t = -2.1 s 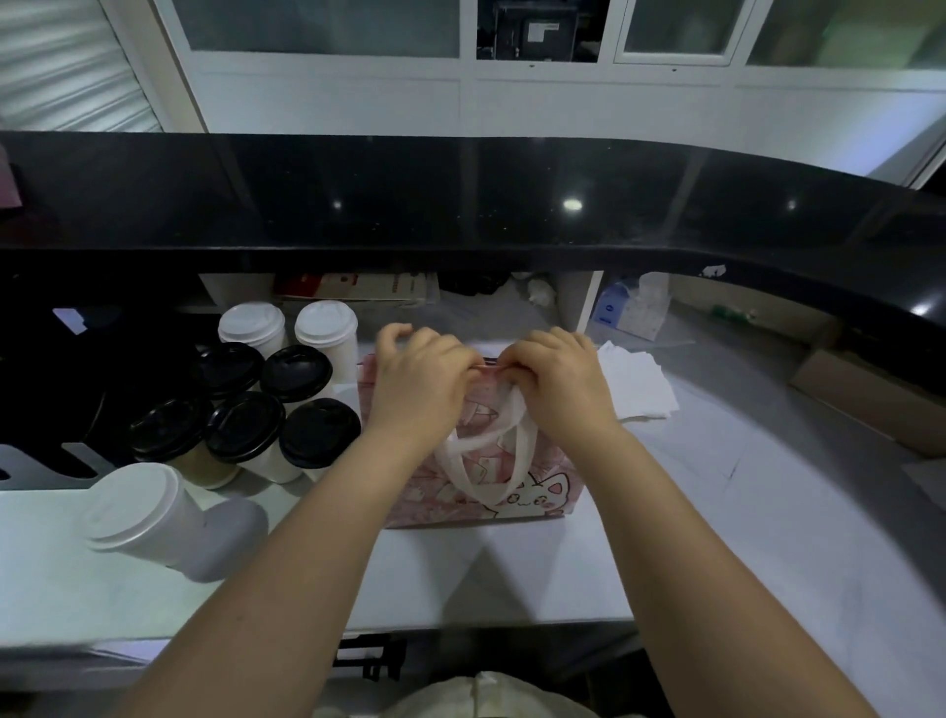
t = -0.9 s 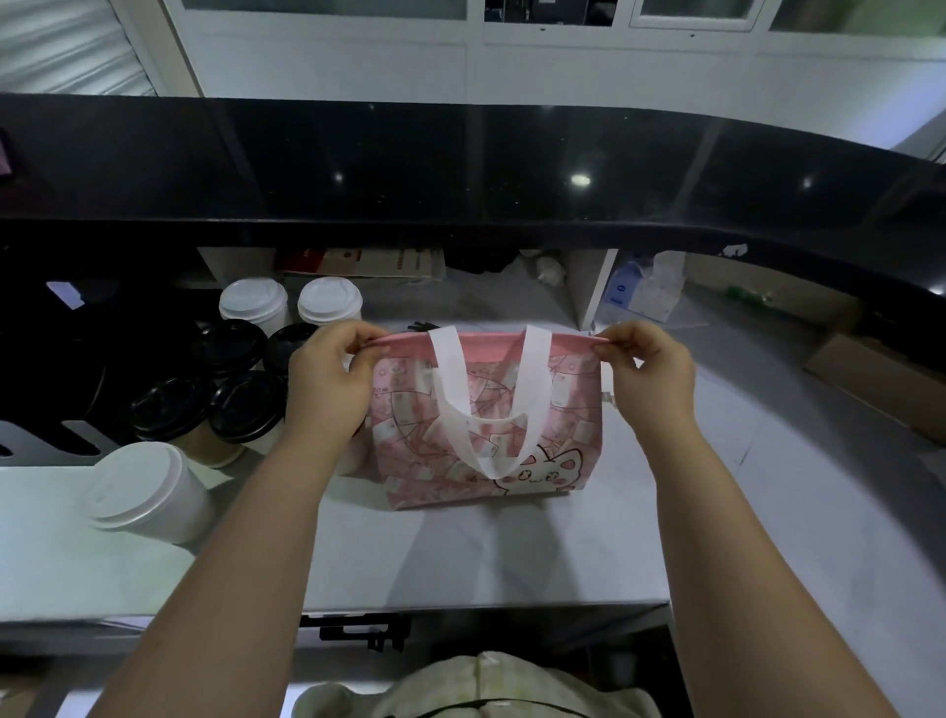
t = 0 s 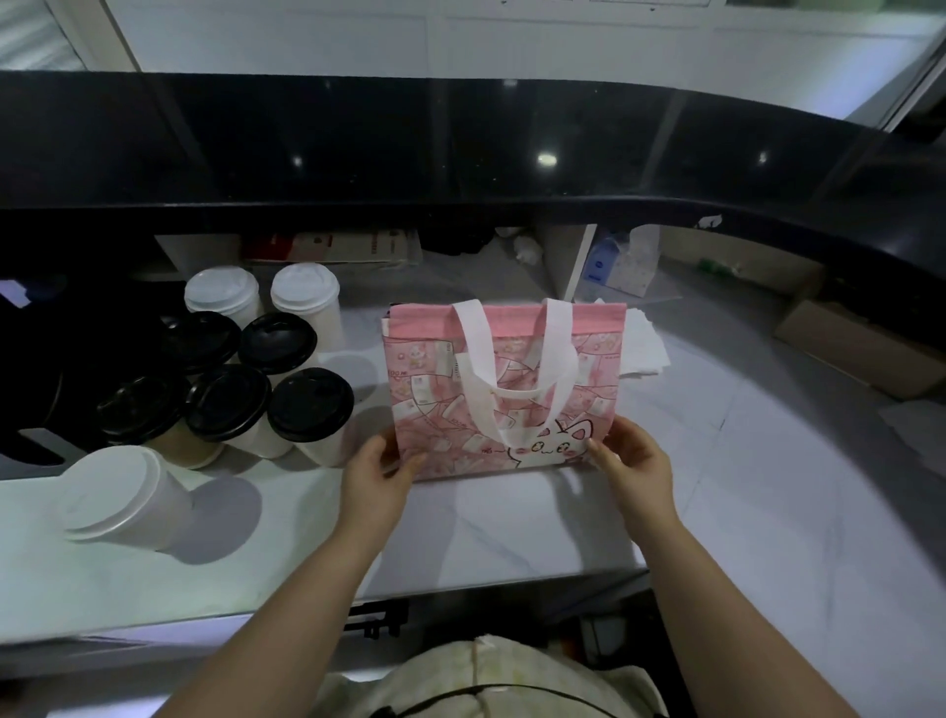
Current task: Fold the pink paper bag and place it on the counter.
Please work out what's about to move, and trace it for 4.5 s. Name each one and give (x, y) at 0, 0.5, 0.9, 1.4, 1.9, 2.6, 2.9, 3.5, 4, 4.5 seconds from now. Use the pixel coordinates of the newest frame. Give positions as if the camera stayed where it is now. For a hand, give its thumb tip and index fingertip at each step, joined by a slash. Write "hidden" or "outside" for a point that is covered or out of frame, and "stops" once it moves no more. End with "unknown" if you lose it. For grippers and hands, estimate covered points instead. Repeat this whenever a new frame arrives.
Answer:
pink cat-print bag with white handles: (504, 391) (523, 357) (574, 298) (802, 394) outside outside hidden hidden hidden hidden
left hand: (423, 454)/(414, 432) (432, 427)/(432, 403) (449, 356)/(459, 331) (613, 394)/(630, 362) (810, 406)/(848, 376) outside unknown
right hand: (585, 443)/(593, 415) (597, 433)/(618, 406) (676, 420)/(705, 387) (916, 633)/outside outside unknown

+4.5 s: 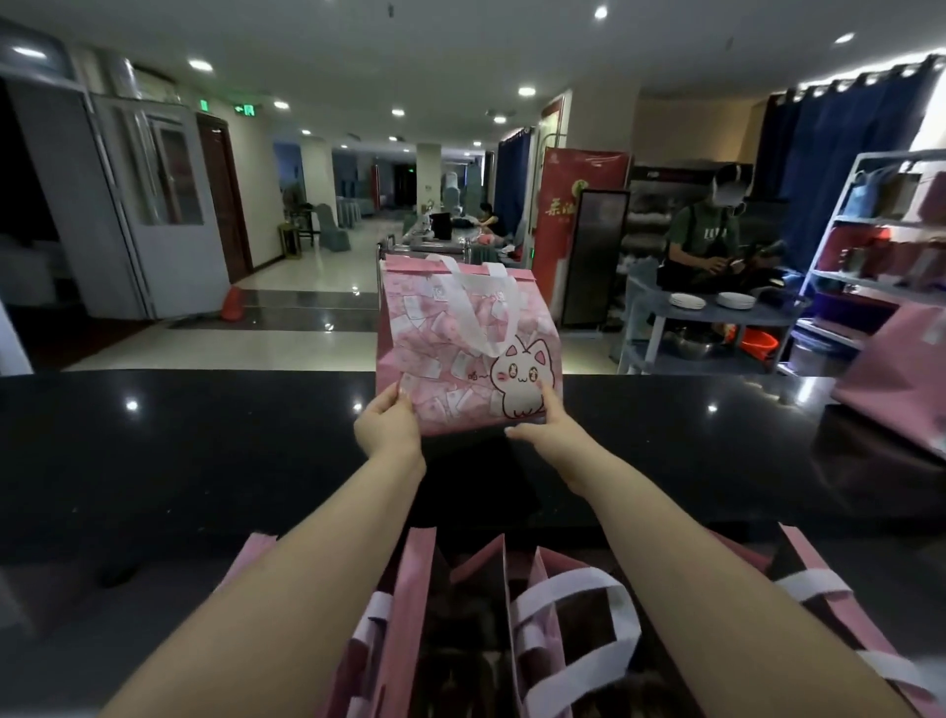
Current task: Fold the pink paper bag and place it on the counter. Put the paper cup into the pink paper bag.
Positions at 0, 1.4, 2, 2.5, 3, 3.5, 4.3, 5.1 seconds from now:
pink cat-print bag with white handles: (467, 346) (567, 388) (583, 391) (583, 391) (583, 391) (583, 391) hidden hidden
pink cat-print bag with white handles: (352, 659) (352, 659) (352, 659) (352, 659) outside outside hidden hidden
left hand: (408, 391)/(401, 379) (577, 450)/(581, 438) (578, 447)/(577, 427) (406, 512)/(397, 474) (159, 714)/(123, 665) outside unknown
right hand: (504, 430)/(539, 376) (664, 419)/(661, 418) (655, 443)/(658, 427) (484, 498)/(471, 466) (285, 659)/(246, 624) (259, 632)/(244, 646) unknown

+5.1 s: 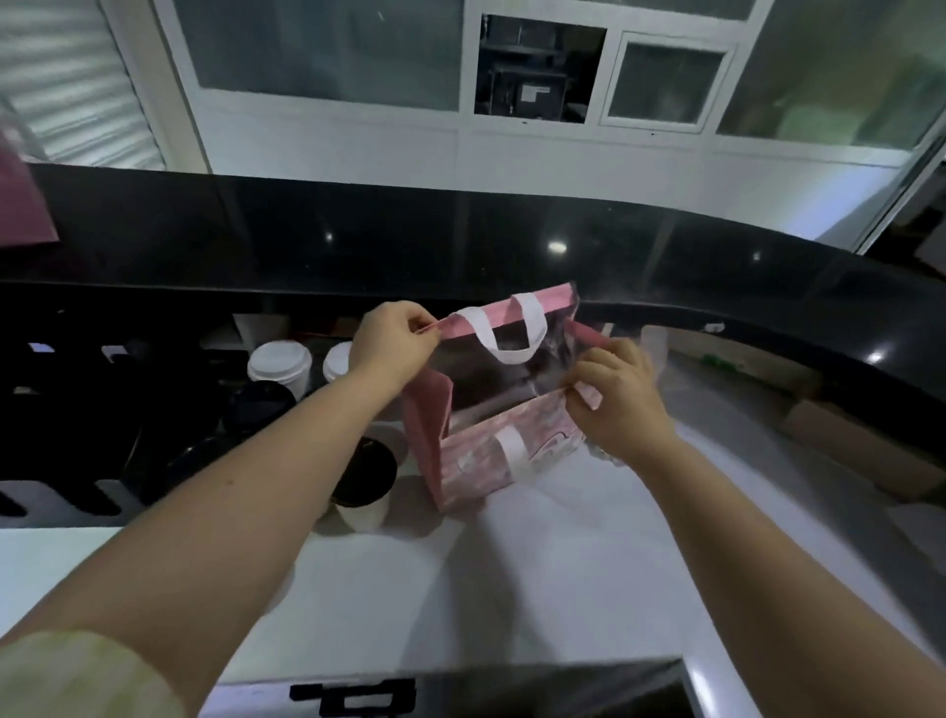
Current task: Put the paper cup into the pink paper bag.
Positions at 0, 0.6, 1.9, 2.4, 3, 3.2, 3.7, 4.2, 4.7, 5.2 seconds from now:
pink cat-print bag with white handles: (495, 407) (494, 432) (462, 441) (462, 441) (462, 441) (462, 441) (462, 441) (490, 455) stops
white paper cup with white lid: hidden hidden (94, 556) (60, 589) (247, 312) (401, 320) (491, 392) (488, 463) (450, 442) (456, 468)
left hand: (449, 321)/(441, 330) (445, 329)/(450, 327) (102, 527)/(104, 492) (37, 544)/(41, 504) (272, 345)/(278, 310) (386, 345)/(391, 329) (430, 441)/(433, 356) (445, 512)/(448, 361) stops
right hand: (571, 399)/(566, 391) (562, 427)/(552, 415) (154, 587)/(129, 504) (124, 624)/(71, 564) (319, 354)/(311, 253) (430, 353)/(433, 257) (488, 420)/(500, 345) (479, 485)/(476, 411) (446, 478)/(447, 409) (471, 490)/(442, 435)

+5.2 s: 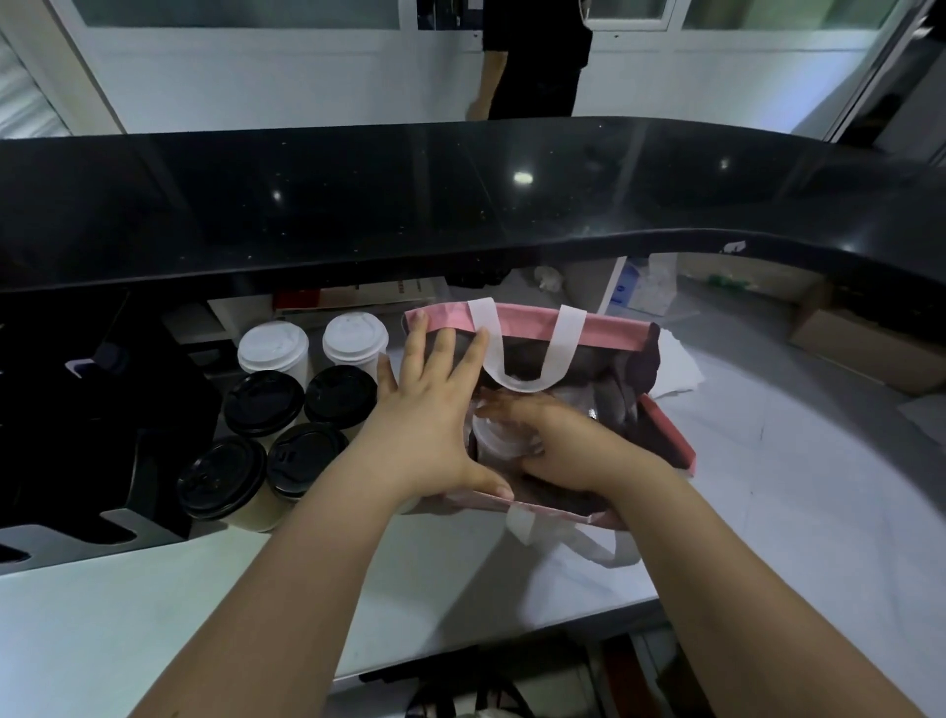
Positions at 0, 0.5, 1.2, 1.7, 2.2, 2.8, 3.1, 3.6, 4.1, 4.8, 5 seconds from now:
pink cat-print bag with white handles: (547, 422) (546, 423) (543, 407) (518, 409) (518, 409) (518, 409) (518, 409) (518, 409) (516, 408) (550, 401) (549, 398)
white paper cup with white lid: (503, 438) (492, 443) (504, 416) stops
white paper cup with black lid: (390, 473) (390, 473) (390, 473) (390, 473) (370, 466) (342, 457) (325, 391) (538, 277) (610, 344) (596, 393) (583, 401)
left hand: (512, 490)/(481, 325) (510, 494)/(481, 325) (504, 468)/(474, 321) (384, 386)/(362, 321) (319, 507)/(291, 438) (296, 436)/(271, 380) (292, 361)/(275, 296) (416, 300)/(423, 236) (563, 408)/(565, 328) (582, 456)/(560, 310) (595, 466)/(563, 314)
right hand: (519, 457)/(477, 404) (532, 474)/(466, 422) (502, 440)/(472, 375) (450, 370)/(433, 304) (350, 498)/(351, 404) (352, 455)/(324, 389) (315, 423)/(306, 314) (513, 300)/(548, 189) (598, 353)/(621, 263) (596, 427)/(583, 353) (582, 428)/(576, 358)

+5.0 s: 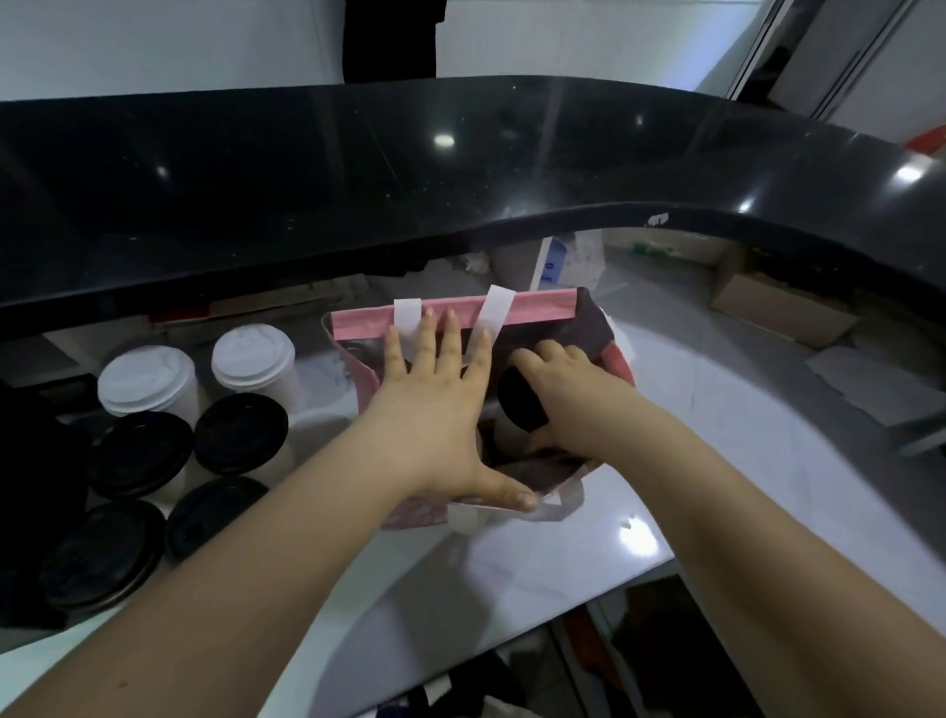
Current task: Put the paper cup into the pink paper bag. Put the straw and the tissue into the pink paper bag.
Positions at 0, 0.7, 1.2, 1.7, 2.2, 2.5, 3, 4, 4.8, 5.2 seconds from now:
white paper cup with black lid: (519, 407) (507, 446) (504, 434) (525, 403) stops
black wrapped straw: hidden hidden hidden hidden hidden hidden hidden (420, 357) (450, 319) (501, 233)
left hand: (534, 494)/(486, 319) (536, 509)/(475, 332) (530, 475)/(481, 321) (491, 366)/(489, 313) (434, 256)/(436, 219) (413, 251)/(415, 225) (433, 310)/(432, 280) (437, 318)/(435, 289) (431, 312)/(428, 279) (438, 282)/(433, 260)
right hand: (520, 438)/(507, 360) (482, 462)/(483, 388) (482, 446)/(483, 383) (546, 369)/(532, 346) (535, 268)/(516, 250) (527, 252)/(508, 243) (499, 315)/(482, 304) (452, 352)/(450, 348) (510, 303)/(499, 292) (584, 236)/(569, 219)

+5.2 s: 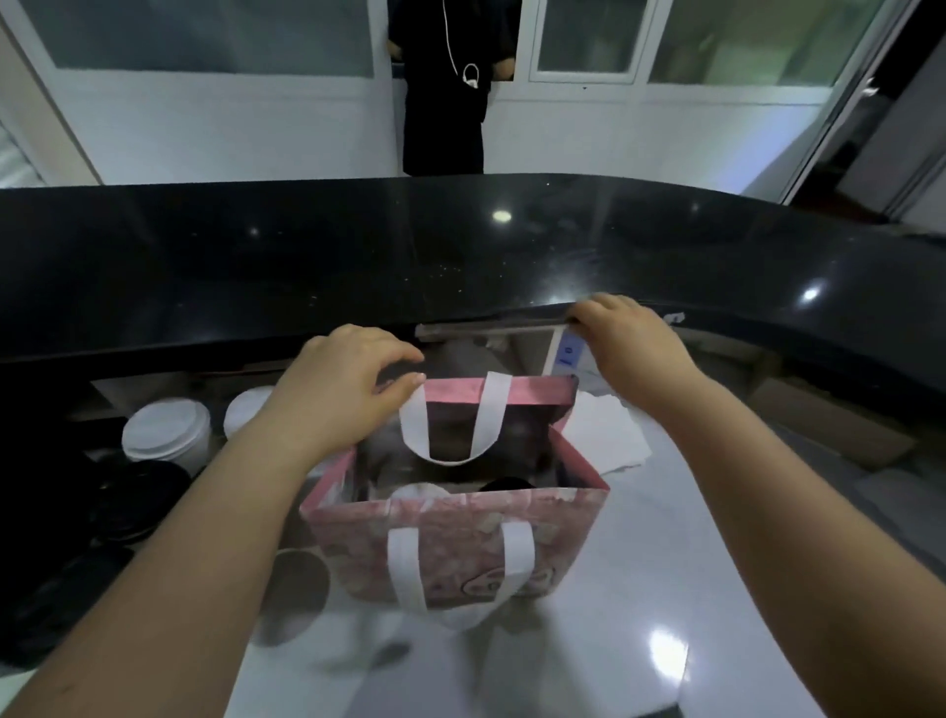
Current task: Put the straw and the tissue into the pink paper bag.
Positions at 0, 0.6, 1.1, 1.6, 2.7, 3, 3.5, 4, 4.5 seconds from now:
pink cat-print bag with white handles: (455, 500) (455, 500) (448, 504) (437, 487) stops
black wrapped straw: (500, 326) (522, 396) (451, 445) hidden hidden hidden hidden (427, 478) (427, 478)
white tissue: (606, 432) (606, 432) (606, 432) (606, 432) (606, 432) (606, 432) (606, 432) (576, 431) (581, 428)
left hand: (421, 372)/(422, 349) (396, 456)/(398, 410) (401, 503)/(398, 370) (401, 406)/(396, 377) (737, 527)/(729, 493) (680, 548)/(677, 515) (625, 480)/(609, 436) (583, 466)/(569, 425) (578, 461)/(567, 423)
right hand: (581, 335)/(567, 317) (593, 406)/(579, 401) (496, 446)/(478, 421) (484, 399)/(470, 382) (772, 559)/(768, 519) (736, 545)/(725, 515) (655, 454)/(641, 437) (592, 417)/(589, 399) (595, 422)/(591, 410)

